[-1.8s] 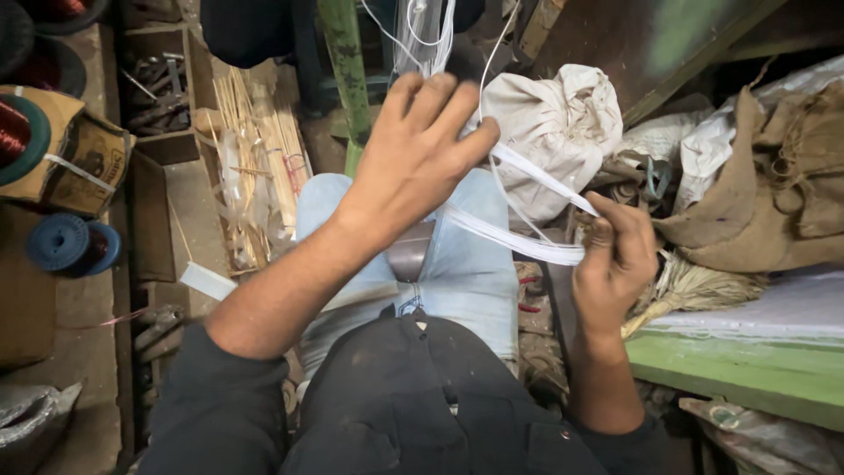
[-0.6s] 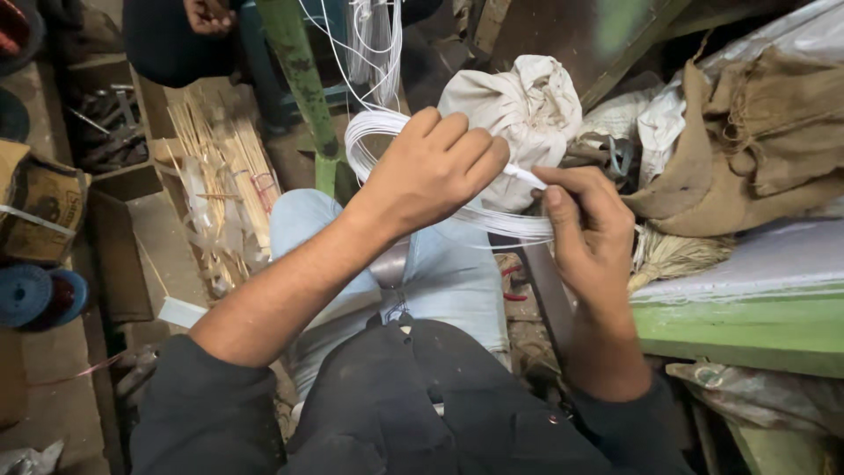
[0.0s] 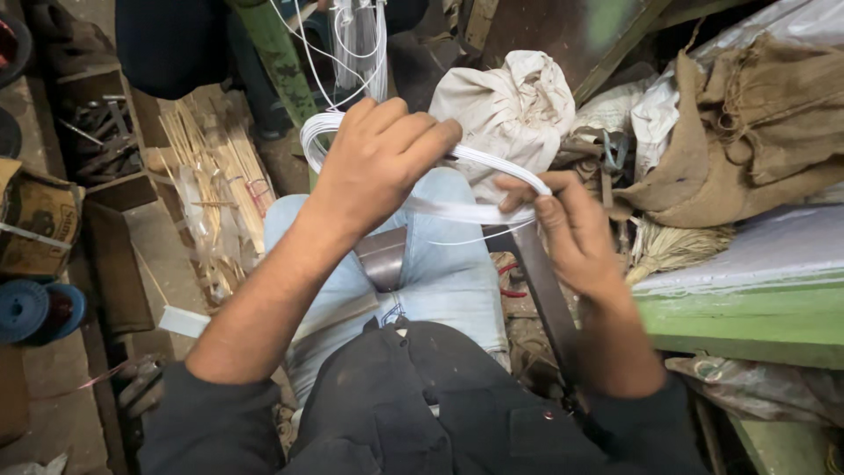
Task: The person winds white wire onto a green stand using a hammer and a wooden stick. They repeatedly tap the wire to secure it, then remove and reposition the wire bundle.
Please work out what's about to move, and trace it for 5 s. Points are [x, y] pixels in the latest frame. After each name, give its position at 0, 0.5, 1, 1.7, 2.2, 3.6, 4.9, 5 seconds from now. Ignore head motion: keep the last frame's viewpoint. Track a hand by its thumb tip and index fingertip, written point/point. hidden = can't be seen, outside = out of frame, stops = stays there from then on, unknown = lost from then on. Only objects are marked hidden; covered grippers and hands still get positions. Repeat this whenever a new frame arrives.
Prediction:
coil of white wire: [425, 172] [392, 179] [444, 194] [362, 247] [325, 201] [356, 182] [291, 178] [283, 174]
flat wooden stick: [335, 318] [335, 318] [335, 318] [335, 318] [335, 318] [335, 318] [372, 139] [394, 60]
left hand: [435, 155]/[450, 130] [504, 208]/[513, 171] [353, 209]/[382, 190] [304, 211]/[327, 222] [261, 190]/[308, 207] [340, 168]/[347, 131] [304, 165]/[319, 147] [280, 151]/[297, 128]
right hand: [534, 196]/[520, 189] [538, 216]/[515, 208] [558, 222]/[542, 228] [329, 190]/[298, 154] [318, 143]/[293, 109] [381, 277]/[384, 208] [387, 127]/[387, 110] [411, 72]/[407, 55]

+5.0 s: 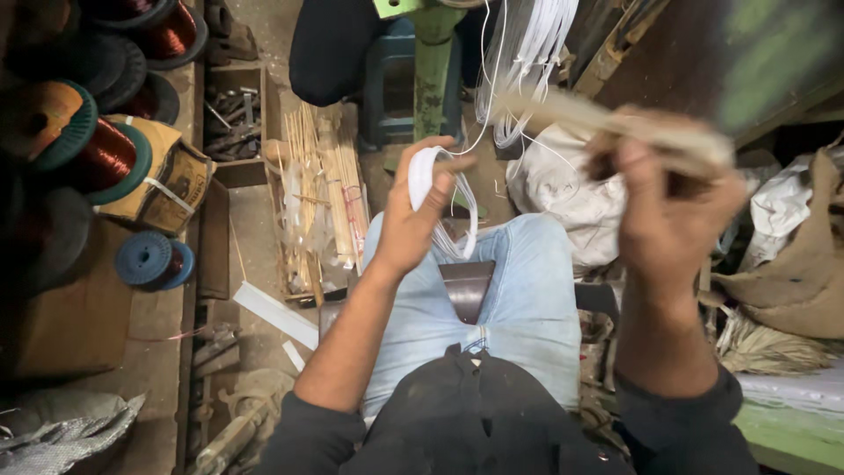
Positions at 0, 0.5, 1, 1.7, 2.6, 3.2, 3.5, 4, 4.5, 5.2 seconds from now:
coil of white wire: [440, 198] [464, 230] [462, 229] [464, 231] [466, 230] [496, 227] [515, 251] [511, 250] [502, 264] [484, 231]
flat wooden stick: [613, 127] [522, 3] hidden hidden hidden hidden hidden hidden hidden hidden
left hand: [449, 179]/[460, 159] [471, 220]/[467, 184] [471, 220]/[463, 183] [474, 220]/[469, 184] [476, 222]/[474, 186] [471, 202]/[495, 150] [496, 217]/[508, 174] [491, 230]/[498, 180] [467, 233]/[484, 198] [469, 207]/[490, 165]
right hand: [624, 140]/[621, 123] outside [437, 10]/outside outside outside [497, 323]/[540, 220] [519, 324]/[560, 235] [531, 325]/[560, 272] [499, 305]/[495, 306] [502, 188]/[523, 137]

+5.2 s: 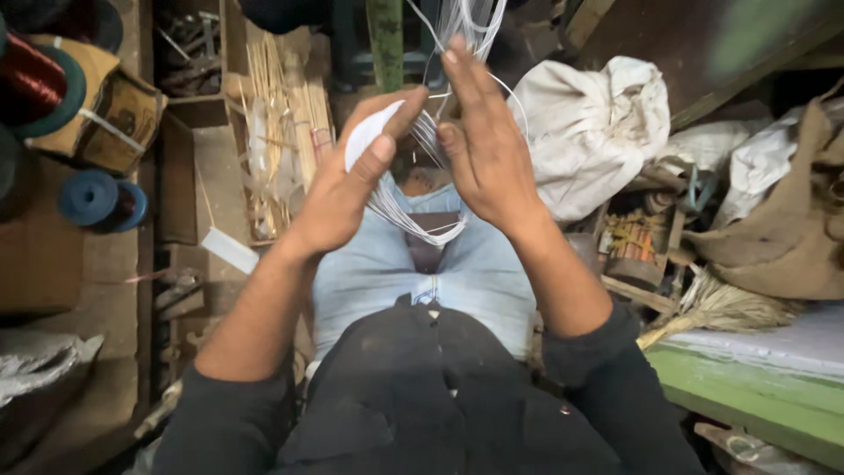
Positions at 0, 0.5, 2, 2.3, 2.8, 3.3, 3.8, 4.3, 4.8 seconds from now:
coil of white wire: [406, 172] [431, 79] [421, 113] [425, 114] [431, 93] [435, 90] [450, 47] [472, 3] [446, 9]
left hand: [384, 142]/[418, 96] outside [381, 69]/[431, 10] [384, 71]/[435, 13] [379, 23]/outside [392, 14]/outside outside outside outside
right hand: [438, 125]/[456, 63] [466, 95]/[473, 10] [603, 153]/[609, 151] [596, 157]/[595, 159] [553, 126]/[563, 79] [521, 131]/[524, 104] [505, 50]/outside outside outside

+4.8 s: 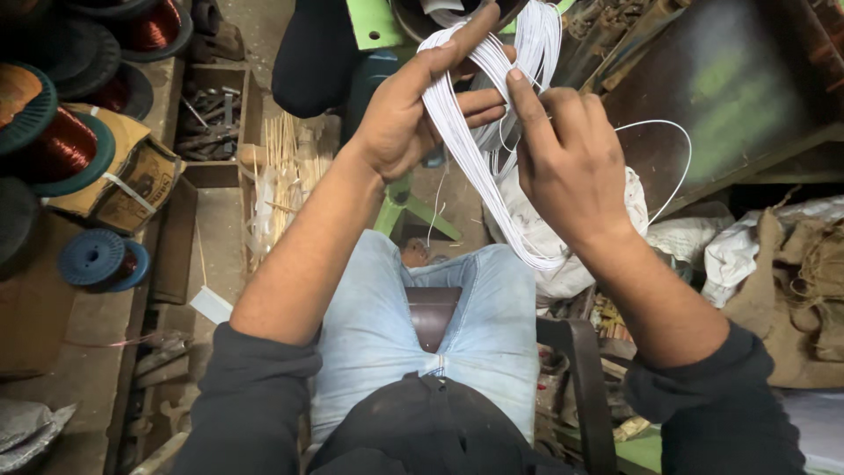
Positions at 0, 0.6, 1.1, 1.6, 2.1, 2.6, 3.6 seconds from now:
coil of white wire: [485, 139] [490, 170] [490, 191] [488, 176] [506, 128] [498, 101] [516, 94]
left hand: [445, 42]/[489, 7] [456, 85]/[482, 53] [459, 114]/[490, 90] [462, 98]/[497, 70] [473, 31]/outside [471, 19]/[521, 7] [457, 61]/[460, 19]
right hand: [536, 133]/[516, 73] [534, 13]/outside unknown

